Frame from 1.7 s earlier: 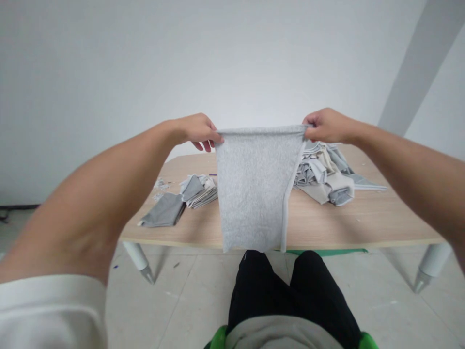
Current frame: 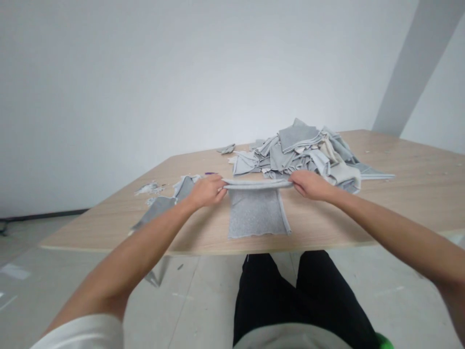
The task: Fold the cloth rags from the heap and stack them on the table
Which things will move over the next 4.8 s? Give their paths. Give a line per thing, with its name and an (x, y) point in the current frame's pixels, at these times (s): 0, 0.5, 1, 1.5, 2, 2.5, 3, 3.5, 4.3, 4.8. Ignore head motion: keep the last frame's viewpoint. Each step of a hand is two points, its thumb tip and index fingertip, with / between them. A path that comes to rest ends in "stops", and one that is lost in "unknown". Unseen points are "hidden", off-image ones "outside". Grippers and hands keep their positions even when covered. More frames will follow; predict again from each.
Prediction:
light gray knit rag: (257, 202) (257, 220) (258, 221) (258, 221) (256, 226) (252, 225) (256, 226) (261, 226) (280, 223) (282, 218)
left hand: (225, 191)/(225, 190) (217, 252)/(227, 243) (234, 199)/(229, 196) (235, 203)/(232, 204) (237, 207)/(236, 208) (233, 205)/(232, 206) (239, 214)/(237, 214) (244, 218)/(243, 212) (274, 194)/(276, 189) (277, 206)/(276, 208)
right hand: (295, 186)/(289, 186) (295, 248)/(295, 243) (266, 199)/(277, 190) (272, 196)/(274, 196) (270, 204)/(270, 203) (269, 203)/(270, 201) (274, 204)/(273, 200) (276, 203)/(274, 199) (277, 199)/(275, 200) (279, 191)/(275, 188)

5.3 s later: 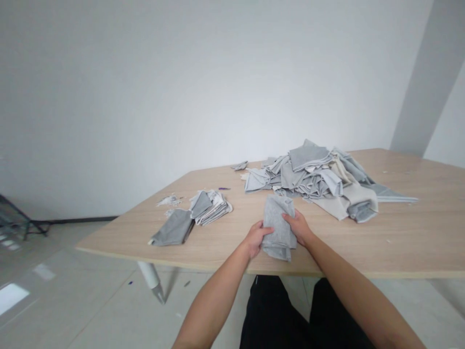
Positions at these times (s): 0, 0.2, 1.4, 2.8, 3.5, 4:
light gray knit rag: (279, 227) (274, 226) (243, 219) stops
light gray rag with curled edges: (256, 180) (256, 180) (257, 176) (268, 205) (290, 265) (291, 262)
left hand: (276, 229)/(275, 222) (268, 230)/(263, 215) (256, 188)/(256, 191) (260, 172)/(262, 181) (289, 241)/(285, 217) (276, 227)/(278, 230)
right hand: (281, 216)/(280, 211) (280, 217)/(280, 211) (267, 228)/(265, 224) (272, 222)/(277, 205) (303, 221)/(300, 238) (294, 233)/(300, 240)

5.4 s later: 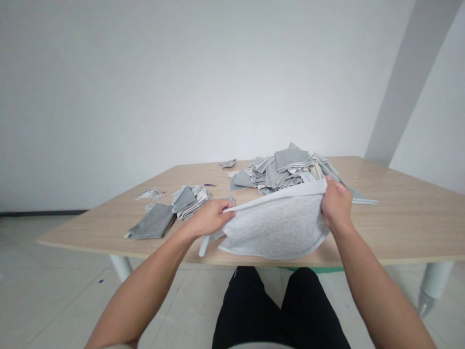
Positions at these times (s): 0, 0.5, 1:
light gray rag with curled edges: (276, 223) (259, 240) (245, 223)
left hand: (234, 212)/(232, 216) (232, 218)/(228, 222) (222, 204)/(224, 208)

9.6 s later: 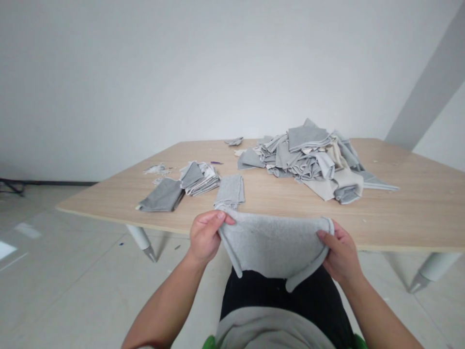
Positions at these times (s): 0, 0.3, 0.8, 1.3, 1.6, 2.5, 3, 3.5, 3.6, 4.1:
light gray rag with curled edges: (276, 246) (277, 232) (273, 240) (274, 239) (274, 243) (277, 246) (272, 241) (272, 242) (272, 240) (271, 246)
left hand: (224, 214)/(231, 223) (229, 214)/(234, 203) (224, 219)/(228, 193) (222, 218)/(228, 211) (226, 226)/(232, 215) (227, 226)/(229, 223) (223, 223)/(222, 221) (219, 217)/(218, 217) stops
right hand: (316, 233)/(316, 227) (318, 223)/(316, 218) (321, 223)/(317, 214) (313, 229)/(307, 221) (315, 230)/(310, 221) (312, 235)/(308, 227) (314, 236)/(312, 228) (315, 235)/(314, 231) (315, 234)/(316, 231) (316, 234)/(315, 221)

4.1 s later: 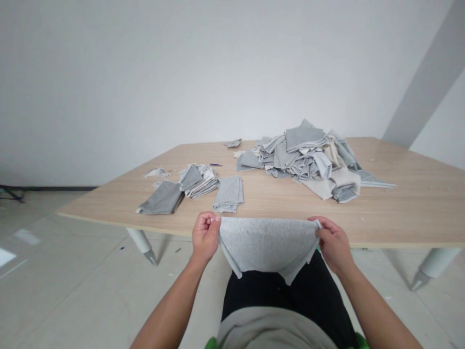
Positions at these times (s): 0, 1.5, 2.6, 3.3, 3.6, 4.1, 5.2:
light gray rag with curled edges: (270, 246) (279, 210) (279, 214) (277, 215) (278, 216) (277, 218) (297, 248)
left hand: (219, 218)/(216, 220) (252, 180)/(249, 177) (249, 209)/(250, 211) (263, 239)/(265, 234) (265, 235)/(264, 237) (269, 237)/(270, 240) (229, 211)/(225, 206)
right hand: (314, 233)/(312, 221) (307, 188)/(308, 184) (307, 246)/(302, 227) (318, 245)/(310, 242) (319, 244)/(319, 245) (318, 242)/(318, 258) (372, 246)/(382, 256)

